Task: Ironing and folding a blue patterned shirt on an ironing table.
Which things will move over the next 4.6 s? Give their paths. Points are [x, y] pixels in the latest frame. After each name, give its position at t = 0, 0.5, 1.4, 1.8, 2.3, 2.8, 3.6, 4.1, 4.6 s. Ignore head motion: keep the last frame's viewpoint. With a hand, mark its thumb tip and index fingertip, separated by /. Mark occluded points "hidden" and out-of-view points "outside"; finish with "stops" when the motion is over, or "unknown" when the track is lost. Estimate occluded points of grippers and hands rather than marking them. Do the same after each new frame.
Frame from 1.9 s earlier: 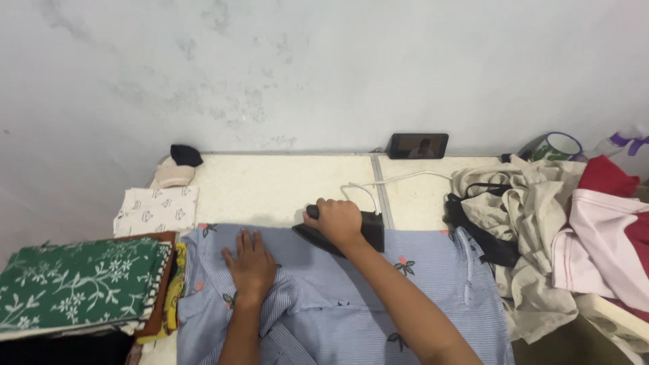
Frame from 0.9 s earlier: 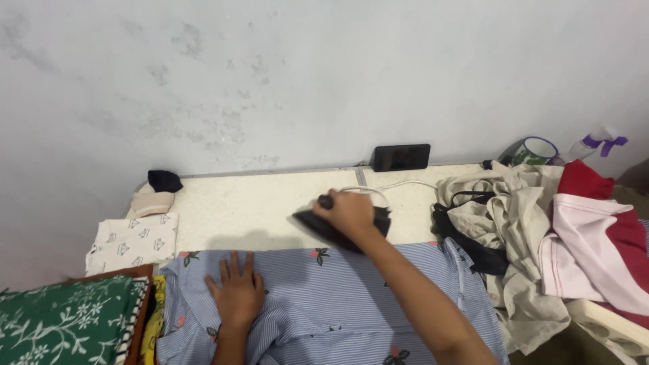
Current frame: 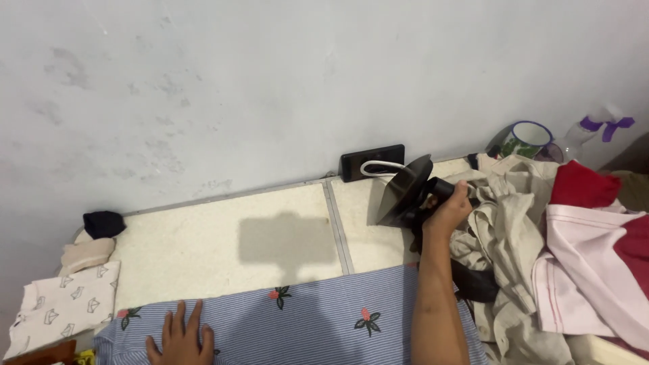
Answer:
black clothes iron: [411, 193] [409, 196] [405, 189] [404, 188] [408, 183] [408, 181] [392, 190] stops
right hand: [466, 182]/[445, 191] [462, 180]/[442, 190] [458, 175]/[439, 184] [448, 160]/[434, 172] [447, 147]/[433, 160] [446, 144]/[419, 151] [390, 227]/[397, 213] [257, 330]/[262, 296] [251, 330]/[251, 305]

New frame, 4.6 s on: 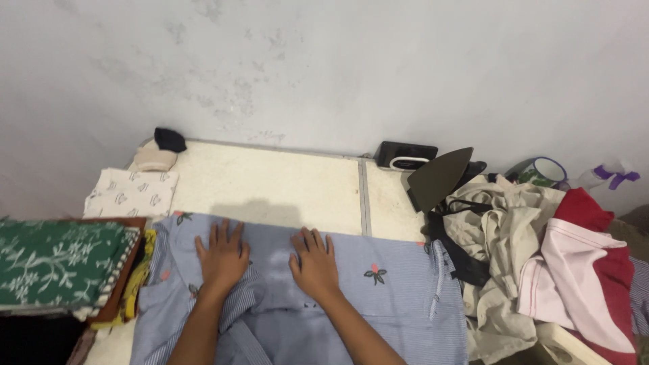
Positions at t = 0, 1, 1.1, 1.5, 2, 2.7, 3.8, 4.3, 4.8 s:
blue striped shirt with flowers: [299, 302] [299, 302] [299, 302] [299, 302] [304, 296] [306, 292] [315, 296] [309, 296] [310, 299]
left hand: [244, 244]/[239, 223] [217, 344]/[222, 323] [224, 362]/[226, 339] outside outside outside outside outside outside
right hand: [293, 256]/[295, 237] [284, 256]/[288, 236] [284, 256]/[287, 236] [285, 255]/[286, 236] [238, 349]/[235, 333] outside/[220, 364] outside outside outside

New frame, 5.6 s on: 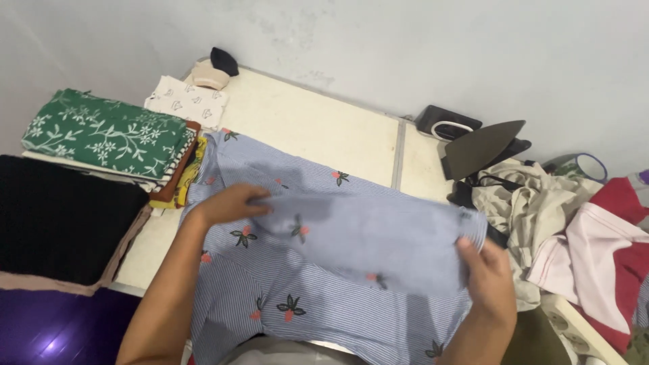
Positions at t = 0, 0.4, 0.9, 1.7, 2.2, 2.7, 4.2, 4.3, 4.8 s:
left hand: [269, 215]/[272, 206] [269, 174]/[266, 170] [257, 170]/[250, 162] [268, 151]/[263, 144] [269, 172]/[268, 166] [269, 175]/[270, 164] [253, 168]/[249, 154] [251, 165]/[248, 152] [251, 163]/[250, 147]
right hand: [464, 242]/[454, 246] [447, 230]/[447, 235] [459, 225]/[460, 230] [450, 231]/[468, 228] [301, 242]/[301, 218] [291, 234]/[297, 224] [322, 264]/[319, 255] [318, 257]/[319, 247] [352, 211]/[365, 193]

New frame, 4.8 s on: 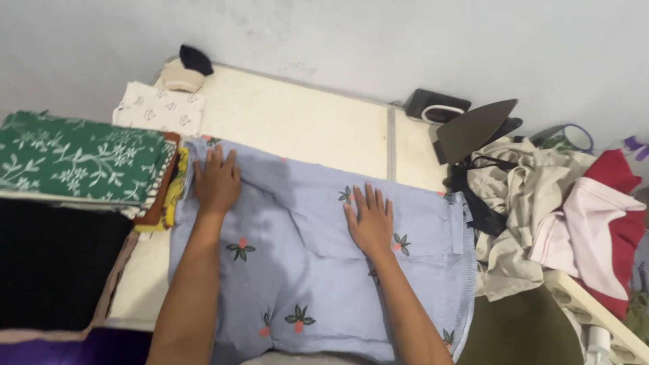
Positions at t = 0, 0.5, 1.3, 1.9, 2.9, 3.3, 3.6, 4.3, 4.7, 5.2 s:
blue striped shirt with flowers: [319, 259] [319, 259] [336, 253] [337, 245] [340, 209] [341, 206] [343, 205] [339, 215] [339, 215] [338, 222]
left hand: [236, 167]/[232, 150] [252, 169]/[237, 149] [246, 151]/[247, 149] [244, 153]/[244, 152] [259, 114]/[261, 113] [260, 114]/[259, 107] [259, 130]/[255, 113] [242, 225]/[235, 205] [232, 226]/[221, 210] [235, 257]/[205, 246]
right hand: [346, 205]/[357, 185] [422, 210]/[433, 194] [434, 200]/[434, 197] [434, 195]/[434, 191] [426, 161]/[427, 157] [428, 154]/[431, 155] [427, 151]/[429, 153] [425, 165]/[428, 154] [433, 243]/[442, 230] [446, 284]/[467, 284]

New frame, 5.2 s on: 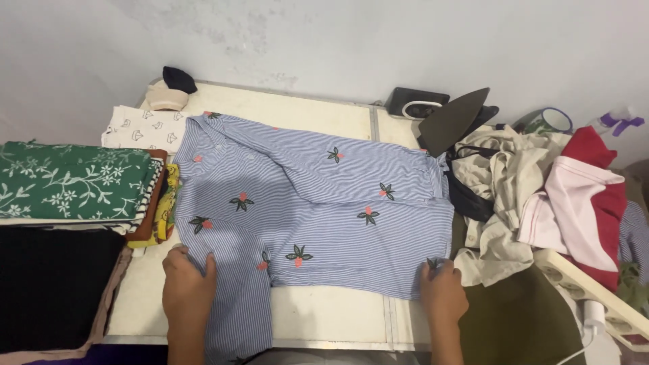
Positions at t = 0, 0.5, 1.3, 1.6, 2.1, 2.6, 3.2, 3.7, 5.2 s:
blue striped shirt with flowers: [309, 213] [311, 216] [314, 227] [314, 226] [313, 226] [313, 228] [313, 230] [313, 230] [320, 239]
left hand: [211, 256]/[180, 248] [209, 264]/[169, 257] [202, 236]/[173, 243] [185, 247]/[173, 231] [239, 231]/[222, 212] [277, 257]/[258, 218] [283, 226]/[270, 200] [219, 220]/[212, 202] outside
right hand: [424, 265]/[445, 263] [439, 270]/[445, 269] [435, 267]/[448, 282] [438, 270]/[449, 280] [438, 265]/[452, 271] [442, 267]/[452, 270] [333, 251]/[340, 226] [411, 247]/[417, 226] [486, 270]/[485, 264]

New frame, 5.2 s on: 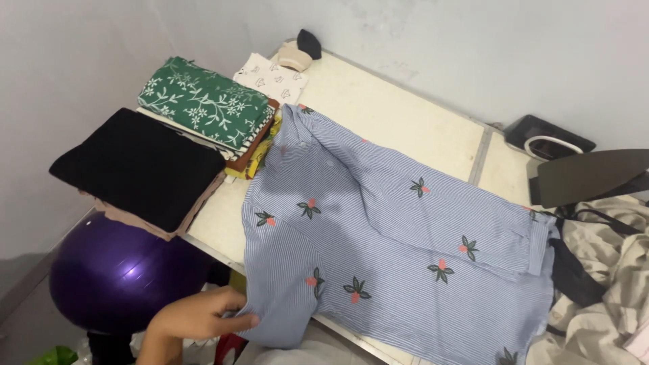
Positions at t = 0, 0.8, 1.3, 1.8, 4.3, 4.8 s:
blue striped shirt with flowers: [380, 243] [388, 205] [394, 203] [396, 203] [403, 209] [404, 210]
left hand: [256, 322]/[228, 328] [322, 146]/[326, 150] [344, 151]/[341, 136] [338, 148]/[343, 133] [271, 200]/[260, 187] [270, 200]/[262, 200]
right hand: [551, 362]/[552, 356] [503, 246]/[523, 253] [512, 252]/[522, 257] [532, 255]/[531, 262] unknown

